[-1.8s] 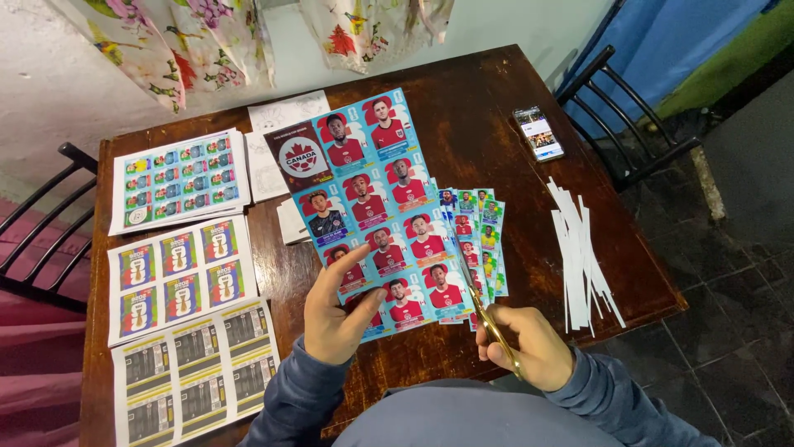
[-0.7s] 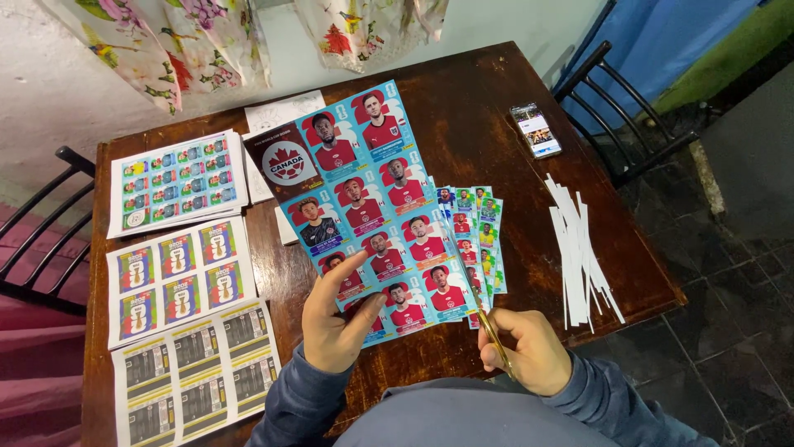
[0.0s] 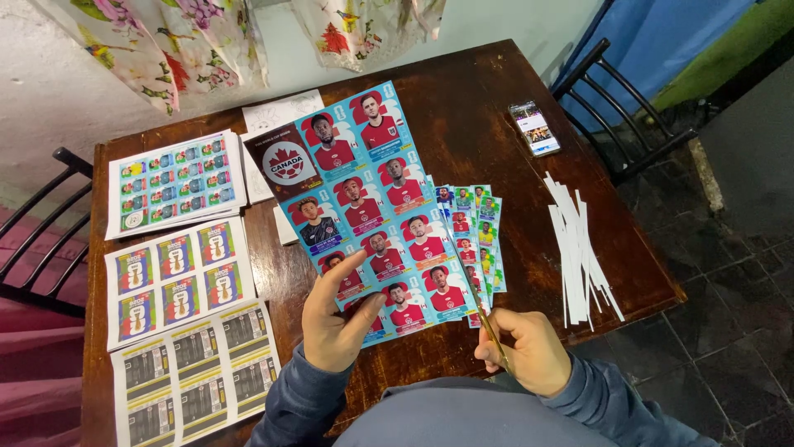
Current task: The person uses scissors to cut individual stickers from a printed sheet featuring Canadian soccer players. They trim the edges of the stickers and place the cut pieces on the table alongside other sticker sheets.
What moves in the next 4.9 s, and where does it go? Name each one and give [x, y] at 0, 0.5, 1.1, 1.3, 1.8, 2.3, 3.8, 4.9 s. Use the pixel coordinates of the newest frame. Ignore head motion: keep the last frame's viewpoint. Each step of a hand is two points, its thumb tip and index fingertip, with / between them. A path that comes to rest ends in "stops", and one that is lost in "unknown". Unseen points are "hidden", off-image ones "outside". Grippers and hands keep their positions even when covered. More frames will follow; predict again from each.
gold-handled scissors: [481, 310] [483, 306] [490, 305] [490, 305] [492, 307] [493, 310] [598, 303] [504, 294]
Canada sticker sheet with team crest: [360, 214] [369, 216] [395, 232] [394, 232] [395, 232] [397, 235] [547, 221] [403, 127]
left hand: [381, 299]/[361, 255] [382, 301]/[365, 257] [399, 312]/[386, 267] [397, 312]/[385, 268] [398, 312]/[386, 267] [401, 314]/[388, 268] [524, 283]/[529, 241] [418, 219]/[389, 165]
right hand: [476, 351]/[486, 348] [484, 352]/[489, 349] [486, 347]/[478, 332] [486, 347]/[477, 334] [495, 351]/[476, 332] [486, 347]/[478, 334] [587, 321]/[579, 320] [517, 340]/[512, 335]

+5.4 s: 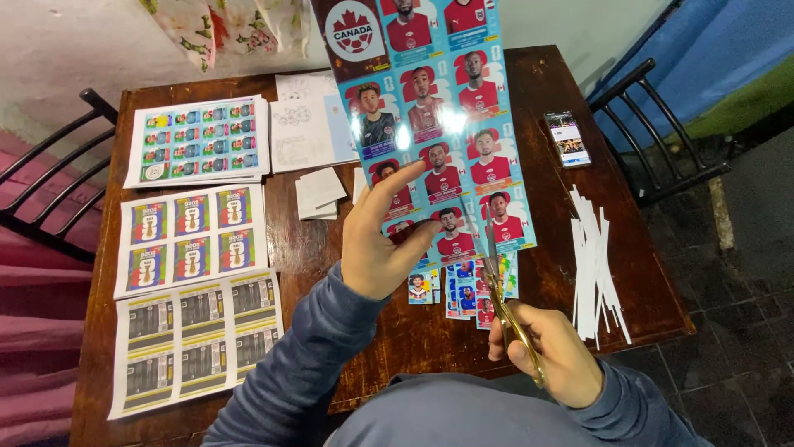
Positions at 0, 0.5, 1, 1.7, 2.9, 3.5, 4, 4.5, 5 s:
Canada sticker sheet with team crest: [428, 134] [430, 135] [431, 135] [430, 134] [428, 139] [449, 192] [454, 195] [454, 195] [441, 206]
left hand: [433, 226]/[418, 165] [436, 231]/[421, 167] [436, 232]/[421, 169] [436, 229]/[421, 168] [431, 230]/[413, 171] [449, 278]/[435, 220] [453, 281]/[441, 222] [453, 280]/[438, 223] [421, 246]/[407, 192]
right hand: [512, 348]/[497, 339] [513, 350]/[498, 340] [514, 352]/[498, 342] [508, 347]/[504, 346] [503, 351]/[507, 356] [498, 339]/[491, 339] [495, 343]/[492, 343] [487, 338]/[492, 345] [484, 345]/[494, 351]

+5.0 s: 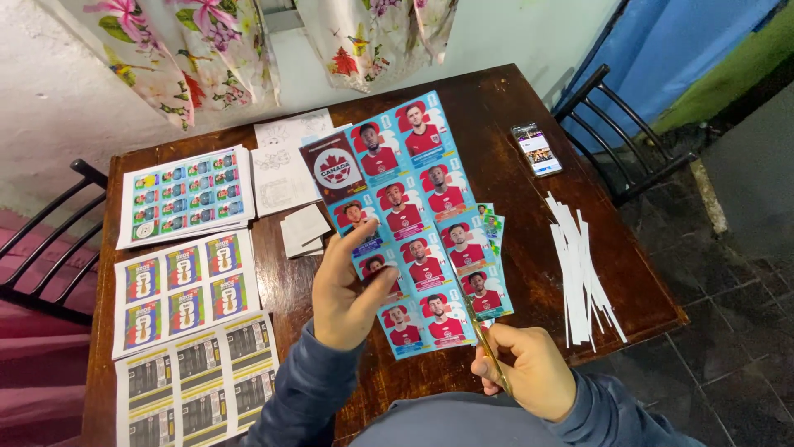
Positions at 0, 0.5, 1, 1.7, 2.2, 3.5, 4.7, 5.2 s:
gold-handled scissors: [479, 325] [479, 313] [488, 319] [489, 325] [487, 326] [507, 299] [493, 323] [477, 320]
Canada sticker sheet with team crest: [408, 233] [430, 267] [442, 277] [446, 276] [443, 276] [458, 293] [372, 166] [404, 165]
strip of red-shirted player stickers: hidden hidden hidden hidden hidden [516, 232] [462, 310] [462, 310]
left hand: [395, 274]/[374, 225] [410, 298]/[397, 250] [425, 311]/[414, 263] [428, 312]/[417, 264] [427, 309]/[415, 259] [452, 321]/[449, 270] [398, 254]/[373, 212] [422, 272]/[402, 218]
right hand: [473, 362]/[485, 367] [491, 355]/[480, 362] [486, 347]/[469, 331] [479, 353]/[482, 356] [474, 351]/[492, 358] [493, 316]/[484, 302] [505, 367]/[509, 372] [494, 364]/[481, 357]

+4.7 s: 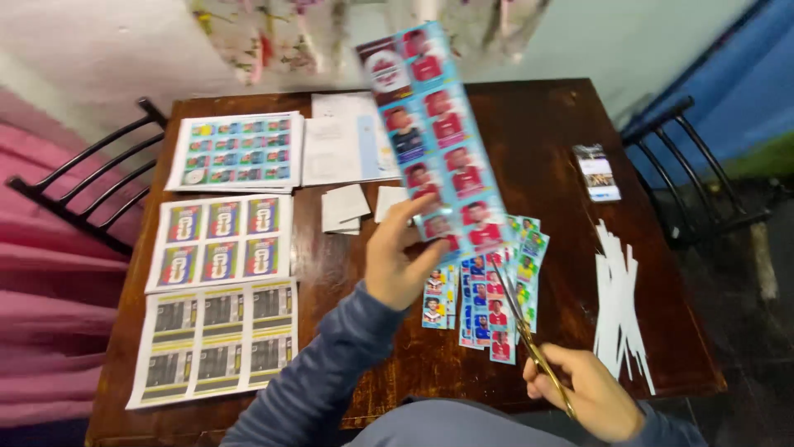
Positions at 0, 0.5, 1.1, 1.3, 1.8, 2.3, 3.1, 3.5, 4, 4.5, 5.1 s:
gold-handled scissors: [522, 328] [511, 323] [512, 325] [512, 325] [512, 325] [515, 325] [512, 325] [506, 328] [503, 331] [502, 334] [509, 341]
Canada sticker sheet with team crest: [432, 149] [470, 153] [474, 156] [475, 156] [478, 159] [479, 160] [469, 161] [457, 167] [465, 210] [473, 230] [482, 233]
left hand: [441, 243]/[425, 196] [467, 265]/[458, 207] [470, 269]/[464, 211] [470, 270]/[464, 212] [473, 272]/[465, 213] [473, 272]/[467, 212] [470, 271]/[462, 214] [465, 262]/[448, 205] [454, 267]/[450, 219] [462, 288]/[457, 234] [472, 293]/[469, 240]
right hand: [530, 374]/[530, 379] [527, 370]/[508, 360] [528, 374]/[511, 364] [528, 374]/[512, 362] [527, 374]/[512, 359] [521, 374]/[517, 372] [507, 369]/[515, 378] [499, 374]/[515, 379] [530, 386]/[513, 389] [504, 373]/[505, 377] [495, 376]/[510, 381]

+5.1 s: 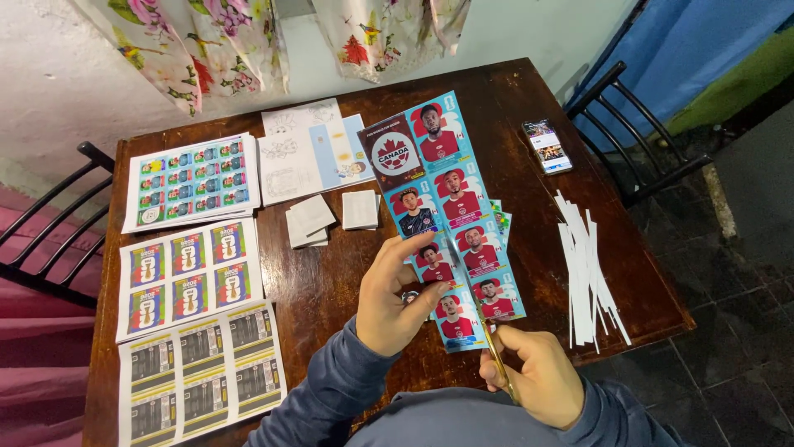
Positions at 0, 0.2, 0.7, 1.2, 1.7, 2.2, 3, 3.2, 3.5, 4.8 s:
gold-handled scissors: [486, 330] [487, 330] [485, 331] [483, 319] [490, 317] [494, 317] [500, 323] [501, 322] [499, 322] [498, 308]
Canada sticker sheet with team crest: [444, 228] [445, 229] [443, 227] [436, 247] [451, 268] [458, 280] [467, 282] [467, 280] [465, 281] [467, 297]
left hand: [442, 288]/[432, 237] [443, 287]/[433, 237] [442, 288]/[429, 236] [420, 263]/[414, 216] [442, 283]/[441, 234] [453, 288]/[451, 241] [456, 294]/[458, 244] [457, 293]/[458, 245] [458, 292]/[456, 243] [451, 262]/[446, 222]
right hand: [475, 366]/[492, 370] [475, 365]/[489, 370] [474, 364]/[488, 370] [511, 360]/[496, 377] [498, 346]/[485, 346] [493, 347]/[476, 334] [493, 349]/[482, 340] [492, 348]/[485, 343] [488, 348]/[488, 348] [491, 340]/[493, 344]

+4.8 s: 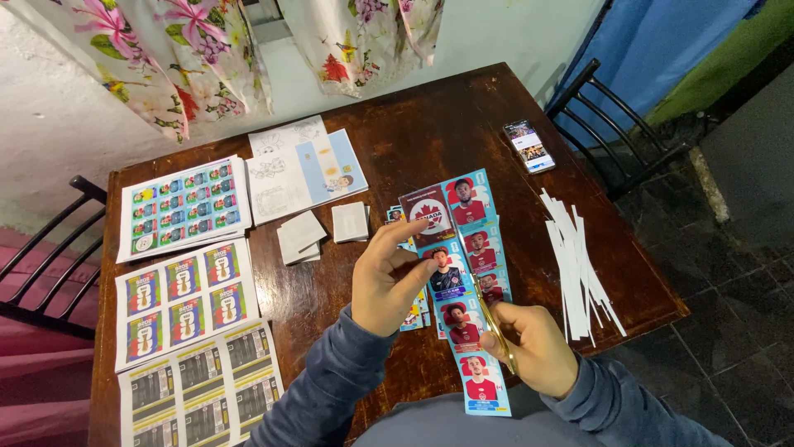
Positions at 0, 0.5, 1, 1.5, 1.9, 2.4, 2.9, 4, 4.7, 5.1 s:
gold-handled scissors: [485, 307] [490, 307] [490, 310] [491, 312] [492, 311] [470, 286] [511, 302] [601, 311] stops
Canada sticker sheet with team crest: [452, 298] [460, 305] [459, 305] [460, 306] [462, 311] [445, 283] [414, 300] [493, 324] stops
strip of red-shirted player stickers: hidden hidden hidden [476, 239] [486, 244] [460, 249] hidden hidden hidden hidden
left hand: [433, 264]/[425, 226] [442, 271]/[437, 229] [441, 271]/[435, 230] [440, 271]/[434, 230] [446, 278]/[440, 236] [433, 256]/[428, 229] [440, 278]/[453, 253] [534, 303]/[562, 269] [538, 299]/[567, 267] [539, 298]/[566, 264]
right hand: [480, 338]/[484, 342] [485, 334]/[480, 332] [479, 337]/[484, 336] [481, 339]/[485, 335] [479, 334]/[479, 329] [454, 288]/[457, 292] [520, 341]/[530, 338] [636, 375]/[626, 356] [640, 373]/[629, 354] [642, 371]/[630, 354]

